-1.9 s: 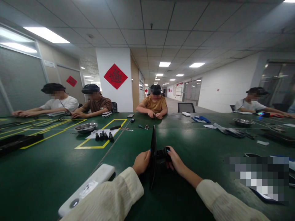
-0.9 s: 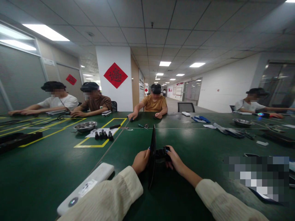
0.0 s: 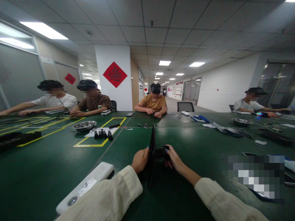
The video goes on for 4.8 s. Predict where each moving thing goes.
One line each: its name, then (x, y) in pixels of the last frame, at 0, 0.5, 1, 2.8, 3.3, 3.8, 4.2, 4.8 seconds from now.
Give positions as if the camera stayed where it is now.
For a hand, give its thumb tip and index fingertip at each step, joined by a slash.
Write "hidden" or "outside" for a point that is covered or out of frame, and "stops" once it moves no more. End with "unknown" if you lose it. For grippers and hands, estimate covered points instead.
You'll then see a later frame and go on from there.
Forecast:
right hand: (165, 149)/(163, 148) (165, 149)/(163, 148) (165, 149)/(163, 148) (165, 149)/(163, 148) (165, 149)/(163, 148) (166, 149)/(163, 148) (166, 150)/(164, 148) (165, 149)/(167, 143)

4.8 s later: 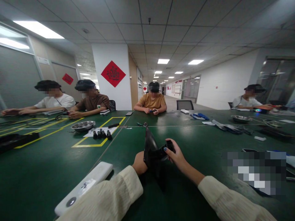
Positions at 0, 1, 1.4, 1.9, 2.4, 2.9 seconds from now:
black monitor stand base plate: (152, 156) (149, 168) (148, 161) (153, 158) (159, 158) (185, 147)
black stand neck with metal hinge: (164, 151) (147, 148) (151, 150) (153, 147) (158, 145) (184, 138)
right hand: (164, 148)/(166, 141) (143, 152)/(149, 140) (131, 194)/(137, 167) (142, 181)/(138, 167) (136, 168)/(138, 156) (168, 149)/(167, 145)

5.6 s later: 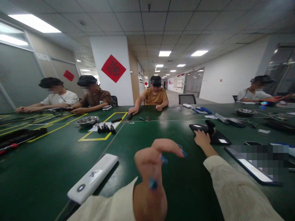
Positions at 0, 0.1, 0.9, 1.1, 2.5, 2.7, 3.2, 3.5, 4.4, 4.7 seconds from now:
black monitor stand base plate: (211, 134) (211, 134) (211, 134) (211, 134) (211, 134) (211, 134) (211, 134) (211, 134) (211, 134) (206, 130)
black stand neck with metal hinge: (211, 127) (211, 127) (210, 126) (211, 126) hidden hidden (156, 132) (143, 147) stops
left hand: (153, 176)/(160, 162) (159, 153)/(165, 148) (138, 133)/(140, 135) (136, 132)/(138, 134) (136, 134)/(138, 136) (136, 134)/(138, 136) (133, 134)/(133, 133) (131, 133)/(132, 133) (135, 134)/(136, 135) (136, 133)/(137, 134)
right hand: (197, 136)/(194, 131) (197, 136)/(194, 131) (203, 129)/(208, 122) (195, 131)/(207, 121) unknown

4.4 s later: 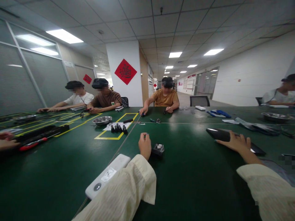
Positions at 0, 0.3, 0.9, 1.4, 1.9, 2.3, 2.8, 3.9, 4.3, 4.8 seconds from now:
black monitor stand base plate: (234, 141) (227, 135) (180, 151) (181, 183) stops
left hand: (147, 134)/(149, 136) (148, 134)/(149, 135) (150, 134)/(151, 137) (151, 135)/(152, 137) (152, 136)/(153, 138) (152, 136)/(153, 138) (152, 136)/(153, 138) (154, 136)/(155, 138) (153, 139)/(152, 137) (166, 149)/(159, 138)
right hand: (223, 131)/(230, 134) (212, 136)/(220, 130) (173, 150)/(182, 140) (184, 140)/(185, 145) (220, 141)/(221, 141) (221, 141)/(223, 138) (231, 143)/(234, 144) (186, 142)/(182, 137) (186, 141)/(182, 139) (188, 142)/(184, 141)

